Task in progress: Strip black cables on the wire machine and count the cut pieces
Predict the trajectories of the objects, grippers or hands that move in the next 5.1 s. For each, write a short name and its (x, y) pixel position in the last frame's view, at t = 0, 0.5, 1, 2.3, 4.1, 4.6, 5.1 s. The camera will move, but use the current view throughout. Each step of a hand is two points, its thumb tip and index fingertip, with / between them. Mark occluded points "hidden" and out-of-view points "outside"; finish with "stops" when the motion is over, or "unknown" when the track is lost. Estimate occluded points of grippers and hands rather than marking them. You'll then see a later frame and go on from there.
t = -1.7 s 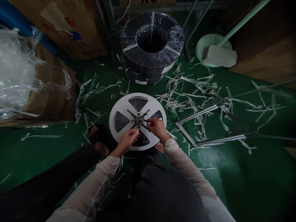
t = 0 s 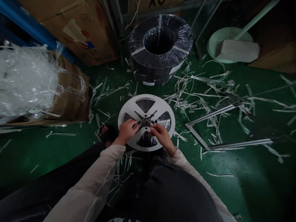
white reel of black cable: (147, 122) (147, 122) (147, 122) (135, 113) (91, 113) (86, 103) (180, 100)
left hand: (139, 125)/(138, 123) (139, 125)/(138, 125) (140, 126)/(139, 122) (109, 101)/(110, 100) (73, 124)/(75, 128) (70, 118)/(69, 130) (139, 127)/(130, 134)
right hand: (151, 129)/(151, 128) (163, 126)/(162, 126) (154, 124)/(155, 122) (166, 112)/(164, 111) (286, 46)/outside (84, 126)/(90, 121) (147, 154)/(150, 150)

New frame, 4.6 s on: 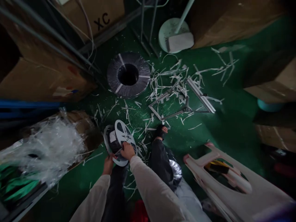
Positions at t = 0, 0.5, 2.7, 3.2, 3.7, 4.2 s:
white reel of black cable: (120, 142) (138, 134) (175, 98) (173, 96) stops
left hand: (113, 151)/(116, 156) (149, 144)/(147, 145) (189, 100)/(187, 99) (185, 105)/(182, 107) unknown
right hand: (123, 151)/(123, 146) (156, 149)/(156, 147) (205, 104)/(206, 103) (235, 142)/(232, 141) unknown

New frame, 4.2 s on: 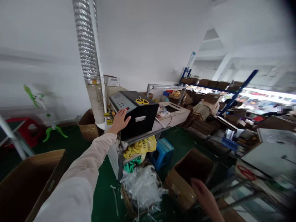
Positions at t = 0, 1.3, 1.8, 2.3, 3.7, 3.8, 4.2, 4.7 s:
yellow-handled scissors: (142, 101) (174, 158) outside outside outside outside outside outside
right hand: (189, 178)/(188, 177) (172, 165)/(174, 153) unknown

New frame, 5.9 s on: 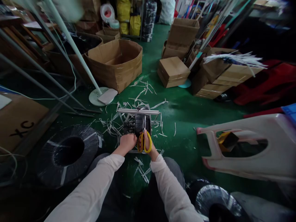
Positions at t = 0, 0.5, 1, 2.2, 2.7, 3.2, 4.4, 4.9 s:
left hand: (136, 136)/(133, 138) (135, 148)/(134, 149) (136, 124)/(134, 127) (135, 146)/(132, 145) (136, 127)/(135, 130) (135, 144)/(134, 146) (135, 146)/(133, 147) (134, 140)/(133, 140)

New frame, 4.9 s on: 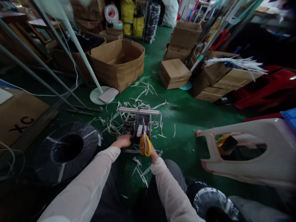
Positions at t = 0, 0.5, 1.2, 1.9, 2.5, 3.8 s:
white reel of black cable: (143, 123) (143, 123) (143, 123) (143, 123) (143, 126) (146, 128)
yellow-handled scissors: (144, 139) (144, 140) (145, 139) (145, 137) (161, 138) (153, 136)
left hand: (134, 139)/(132, 139) (136, 125)/(134, 128) (136, 134)/(133, 135) (134, 149)/(132, 146) (135, 147)/(131, 145) (144, 129)/(143, 128)

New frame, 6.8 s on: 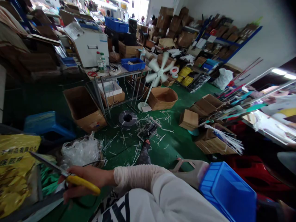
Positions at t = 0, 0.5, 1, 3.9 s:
yellow-handled scissors: hidden (114, 160) (66, 142) hidden
black cable end: hidden (95, 199) outside outside

